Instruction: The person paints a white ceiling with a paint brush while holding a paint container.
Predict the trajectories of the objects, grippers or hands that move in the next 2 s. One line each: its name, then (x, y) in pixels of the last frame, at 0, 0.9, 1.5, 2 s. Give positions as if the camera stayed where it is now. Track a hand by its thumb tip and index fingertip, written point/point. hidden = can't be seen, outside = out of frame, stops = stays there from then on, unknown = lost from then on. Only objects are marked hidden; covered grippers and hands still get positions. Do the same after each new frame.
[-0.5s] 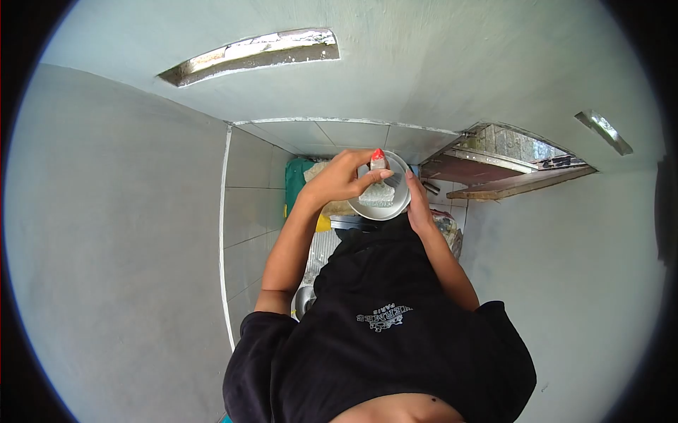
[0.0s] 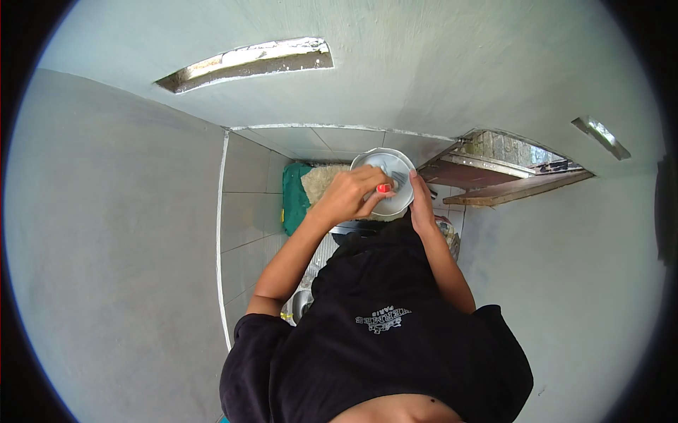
paint brush with red-tipped handle: (382, 184) (400, 173) (382, 129) (390, 106)
round white paint container: (383, 183) (431, 158) (449, 152) (447, 151)
left hand: (389, 191)/(387, 184) (393, 189)/(391, 196) (383, 143)/(385, 148) (389, 120)/(399, 124)
right hand: (414, 172)/(403, 171) (458, 153)/(451, 151) (476, 150)/(468, 148) (473, 148)/(464, 147)

